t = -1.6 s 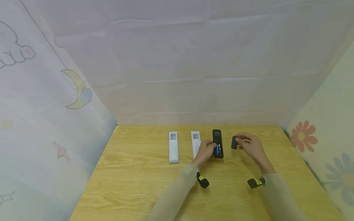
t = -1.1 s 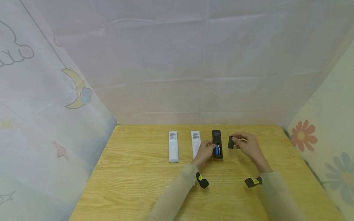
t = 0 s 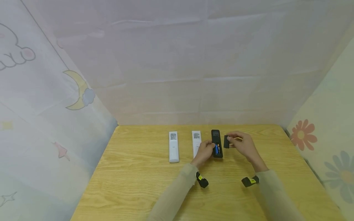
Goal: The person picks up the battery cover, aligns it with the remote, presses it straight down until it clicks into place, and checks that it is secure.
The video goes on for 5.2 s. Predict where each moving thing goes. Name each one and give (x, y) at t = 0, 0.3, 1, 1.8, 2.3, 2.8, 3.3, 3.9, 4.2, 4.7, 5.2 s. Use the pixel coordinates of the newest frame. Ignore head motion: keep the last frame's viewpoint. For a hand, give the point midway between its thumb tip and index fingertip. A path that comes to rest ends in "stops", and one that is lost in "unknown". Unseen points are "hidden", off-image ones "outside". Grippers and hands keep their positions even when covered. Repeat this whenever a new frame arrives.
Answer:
black battery cover: (227, 142) (225, 142) (223, 143) (220, 144) (219, 144) (218, 145) (218, 146) stops
right hand: (232, 136) (230, 136) (228, 138) (225, 139) (225, 139) (224, 140) stops

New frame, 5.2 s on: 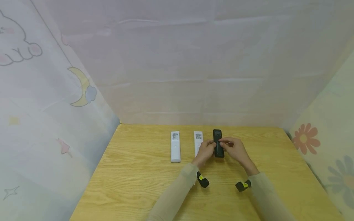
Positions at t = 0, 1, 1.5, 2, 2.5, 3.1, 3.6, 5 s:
right hand: (224, 142) (224, 142) (225, 142) (225, 142) (225, 143) (226, 143) (227, 143) (231, 146)

